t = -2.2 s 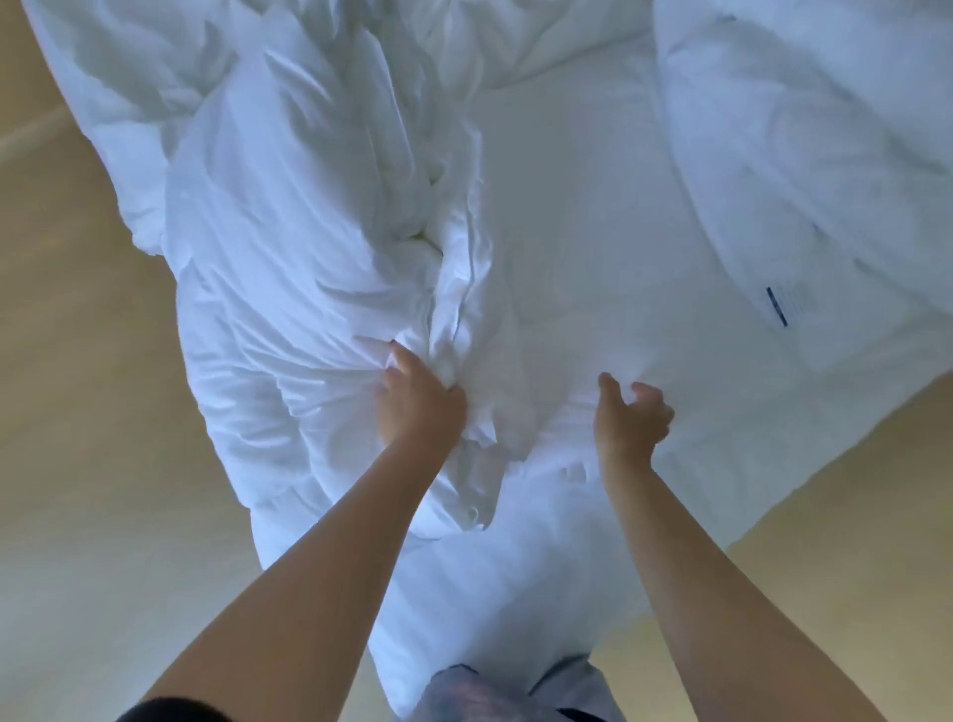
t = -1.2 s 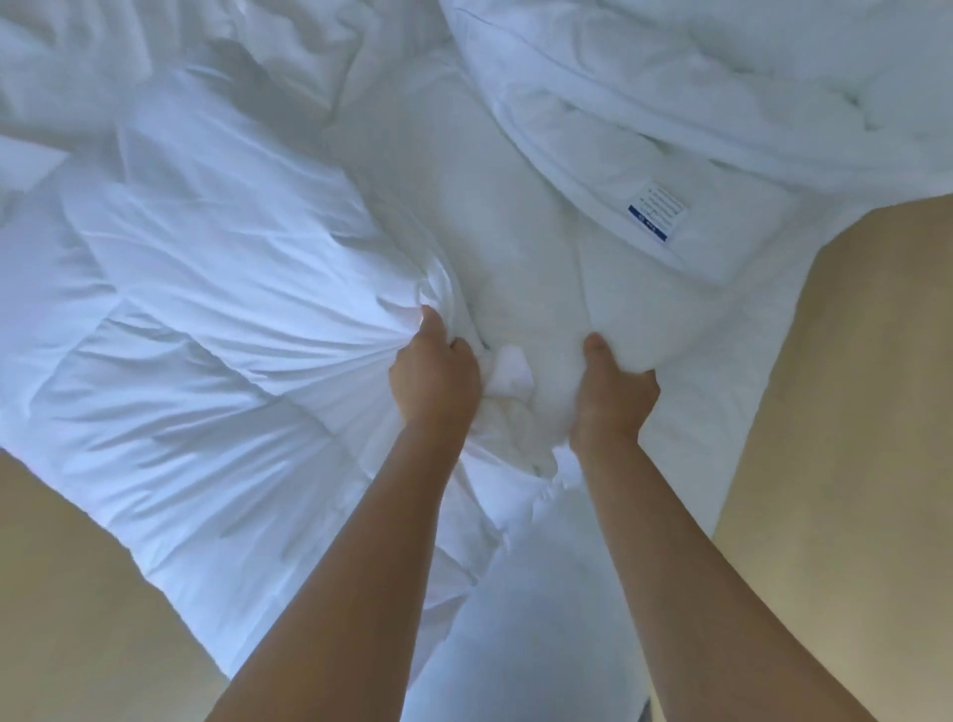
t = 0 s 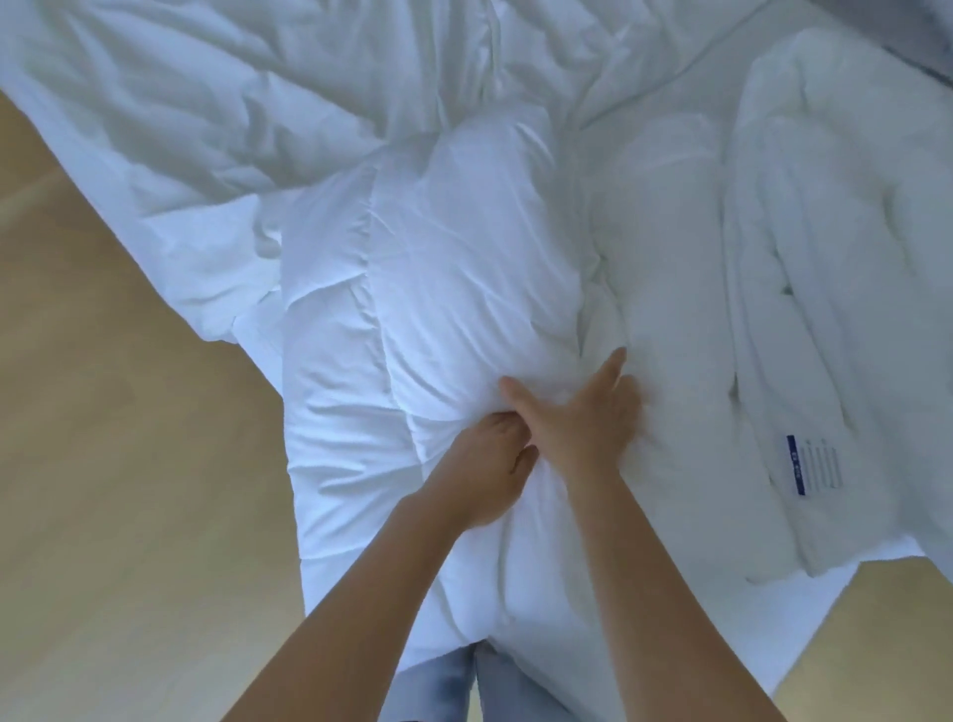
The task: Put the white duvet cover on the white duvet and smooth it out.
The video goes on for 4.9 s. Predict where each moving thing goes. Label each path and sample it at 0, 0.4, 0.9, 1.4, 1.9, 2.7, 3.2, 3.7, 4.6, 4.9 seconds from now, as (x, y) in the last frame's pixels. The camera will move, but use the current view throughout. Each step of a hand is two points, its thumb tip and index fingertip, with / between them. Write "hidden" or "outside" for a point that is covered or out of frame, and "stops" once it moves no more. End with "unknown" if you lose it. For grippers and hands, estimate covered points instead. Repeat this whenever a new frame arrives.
white quilted duvet: (581, 342) (527, 345) (496, 310) outside (576, 170) (513, 123) (552, 180) (378, 72) (334, 151) (368, 203)
left hand: (531, 435)/(541, 421) (396, 387)/(334, 342) (381, 307)/(347, 263) outside (574, 80)/(586, 49) outside/(423, 57) (514, 58)/outside outside (275, 128)/(336, 18) (256, 203)/(333, 227)
right hand: (499, 377)/(623, 348) (456, 368)/(588, 349) (459, 331)/(542, 316) outside (590, 112)/(670, 133) (368, 88)/(458, 32) (579, 134)/(645, 203) outside (265, 151)/(366, 149) (212, 272)/(313, 223)

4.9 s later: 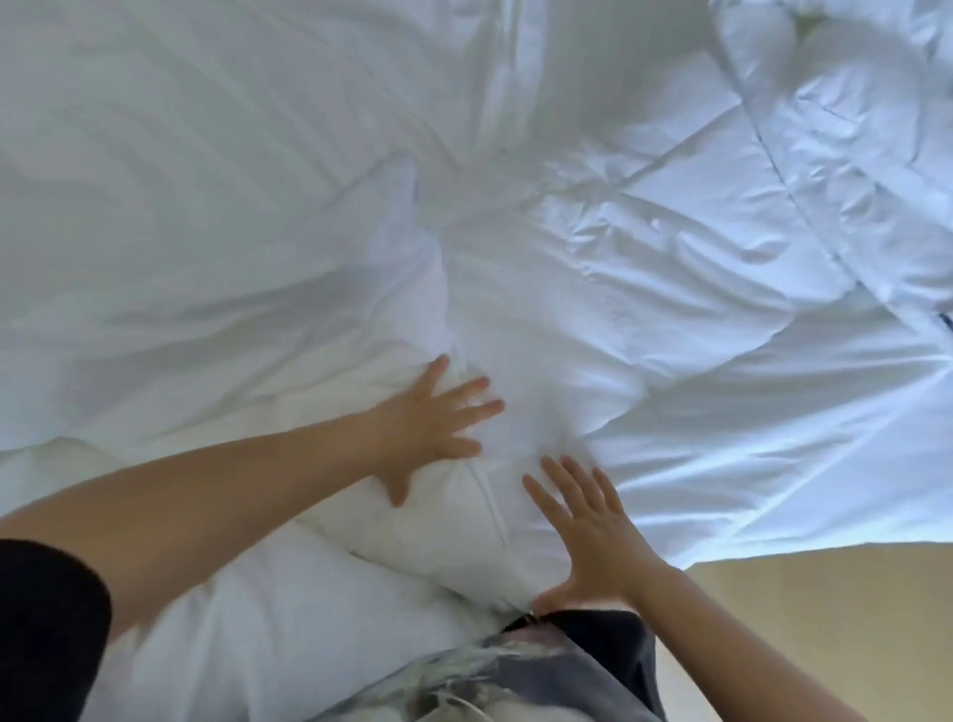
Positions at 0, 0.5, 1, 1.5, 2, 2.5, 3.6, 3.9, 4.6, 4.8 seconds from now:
white quilted duvet: (506, 387) (525, 395) outside outside outside outside (417, 5) (450, 56) (413, 253) (340, 281)
left hand: (408, 494)/(488, 435) (403, 292)/(378, 293) outside outside outside outside (407, 98)/(382, 85) (410, 82)/(378, 33) (356, 353)/(332, 285) (339, 485)/(306, 431)
right hand: (523, 609)/(530, 468) (551, 435)/(555, 392) outside outside outside outside (406, 26)/outside (393, 61)/(411, 28) (377, 320)/(416, 319) (361, 454)/(396, 441)

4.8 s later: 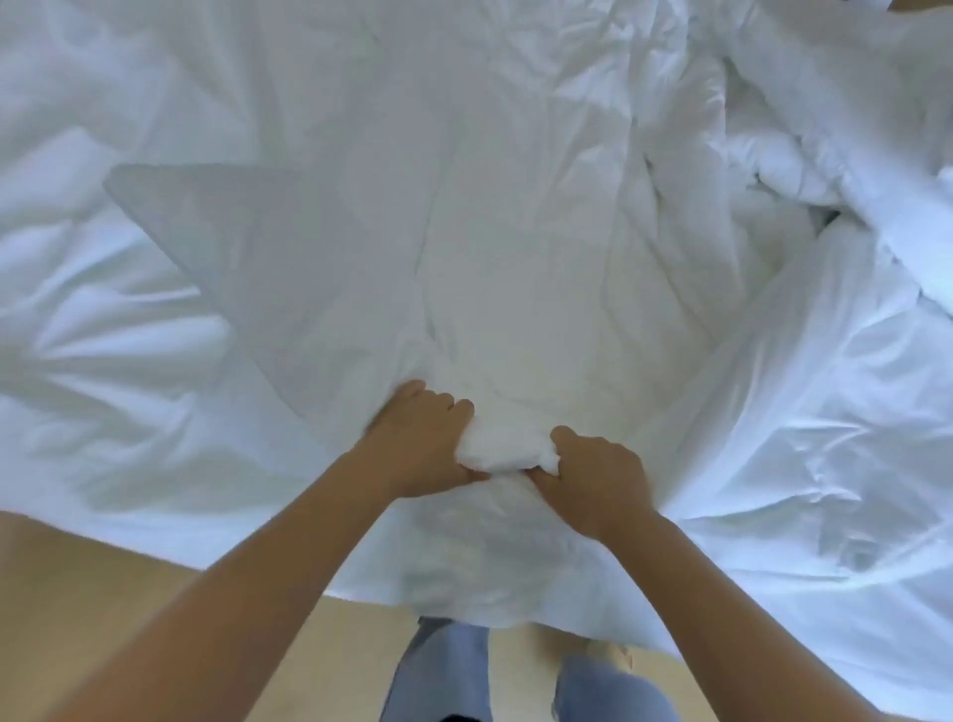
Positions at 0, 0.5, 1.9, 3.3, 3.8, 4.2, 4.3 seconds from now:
white quilted duvet: (551, 298) (661, 326) outside outside outside outside outside
left hand: (499, 471)/(469, 418) (663, 500)/(609, 400) outside outside outside outside outside
right hand: (524, 449)/(556, 446) (653, 487)/(650, 446) outside outside outside outside outside

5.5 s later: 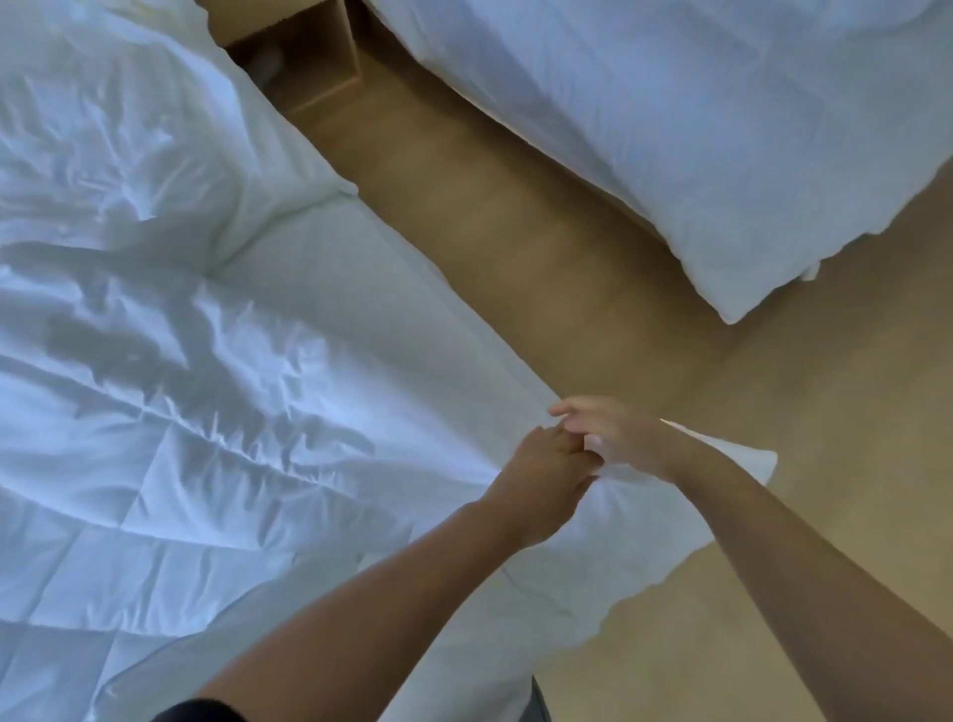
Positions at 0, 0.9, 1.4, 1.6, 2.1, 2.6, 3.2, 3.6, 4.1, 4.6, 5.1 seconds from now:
white quilted duvet: (253, 462) (314, 398) (378, 370) (337, 411) (149, 522) (91, 631) outside outside outside (196, 459) (196, 459)
left hand: (589, 456)/(597, 449) (473, 384)/(467, 289) (533, 279)/(526, 286) (502, 376)/(494, 346) (236, 563)/(173, 530) (138, 709)/outside outside outside outside outside outside
right hand: (562, 425)/(549, 414) (591, 374)/(608, 393) (621, 382)/(627, 382) (552, 395)/(558, 355) (265, 544)/(264, 523) (155, 578)/(188, 512) outside outside outside outside outside

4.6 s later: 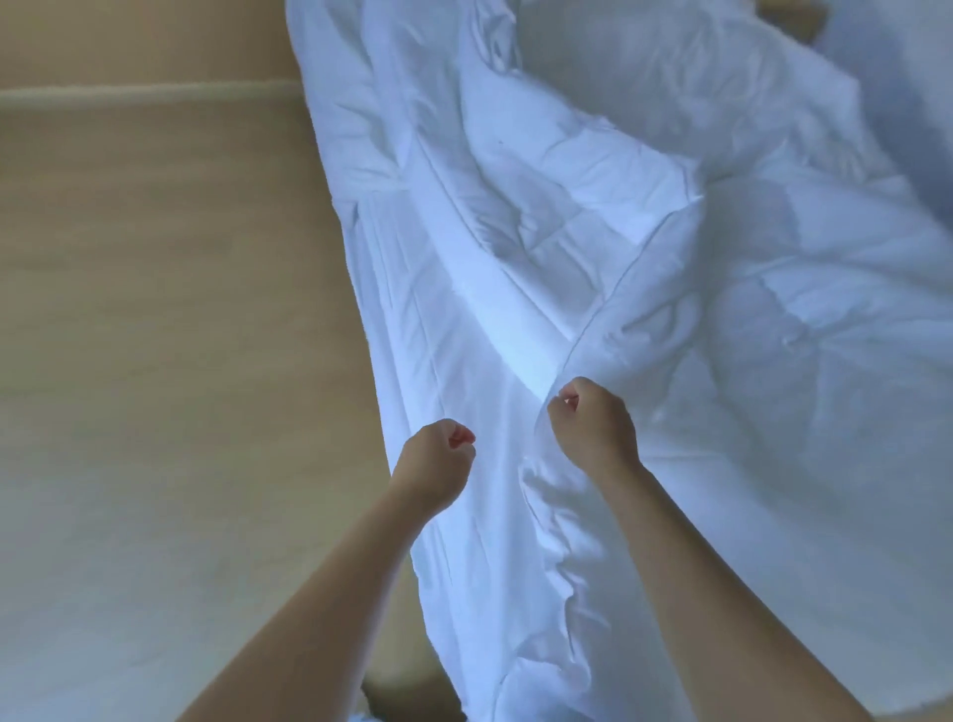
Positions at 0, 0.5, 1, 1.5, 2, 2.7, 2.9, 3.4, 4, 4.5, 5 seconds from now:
white quilted duvet: (715, 342) (715, 342) (644, 261) (608, 292) (580, 271) (571, 255) (561, 243) (563, 243) (562, 244) (655, 344) (639, 405)
left hand: (459, 442)/(472, 436) (491, 223)/(501, 225) (523, 154)/(553, 93) (396, 178)/(414, 196) (356, 146)/(384, 154) (400, 110)/(436, 109) (425, 6)/(418, 13) (439, 62)/(446, 74) (387, 94)/(428, 83) (576, 179)/(616, 126) (618, 450)/(650, 439)
right hand: (561, 396)/(561, 396) (570, 190)/(578, 191) (573, 181)/(583, 193) (384, 231)/(389, 237) (428, 138)/(468, 130) (486, 61)/(532, 82) (467, 107)/(476, 123) outside (466, 69)/(460, 73) (722, 217)/(718, 207) (727, 527)/(735, 573)

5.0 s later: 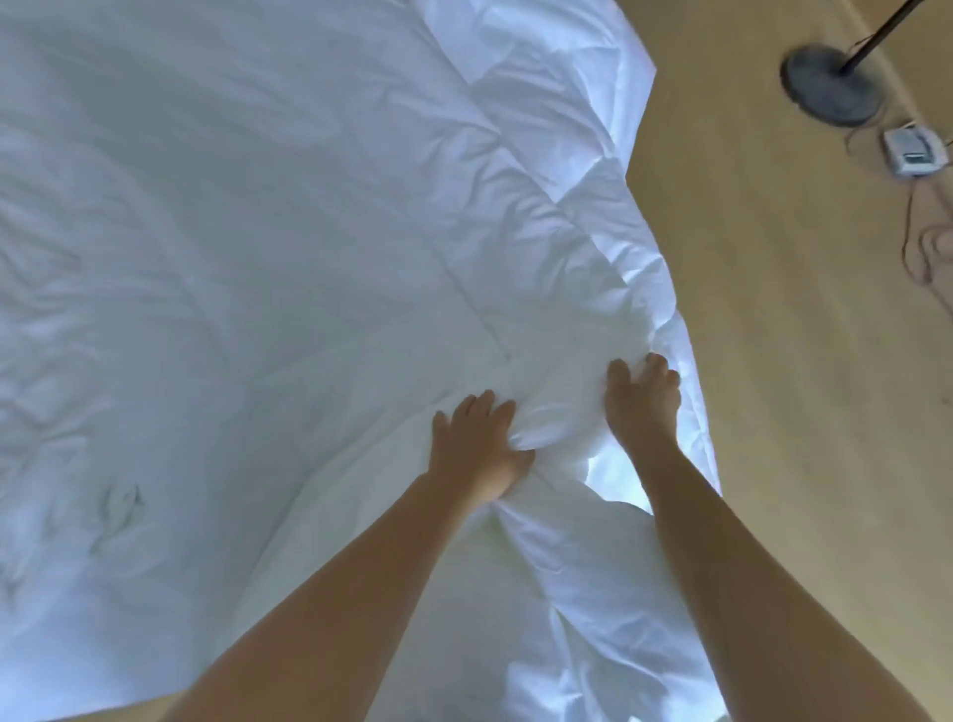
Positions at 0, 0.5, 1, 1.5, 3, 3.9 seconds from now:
white quilted duvet: (417, 327) (415, 285) stops
white duvet cover: (37, 372) (37, 372) (37, 372) outside outside outside
left hand: (526, 441)/(509, 391) (309, 443)/(296, 393) (95, 535)/(18, 484) outside outside outside
right hand: (615, 363)/(643, 363) (336, 402)/(354, 343) (81, 518)/(81, 464) outside outside outside

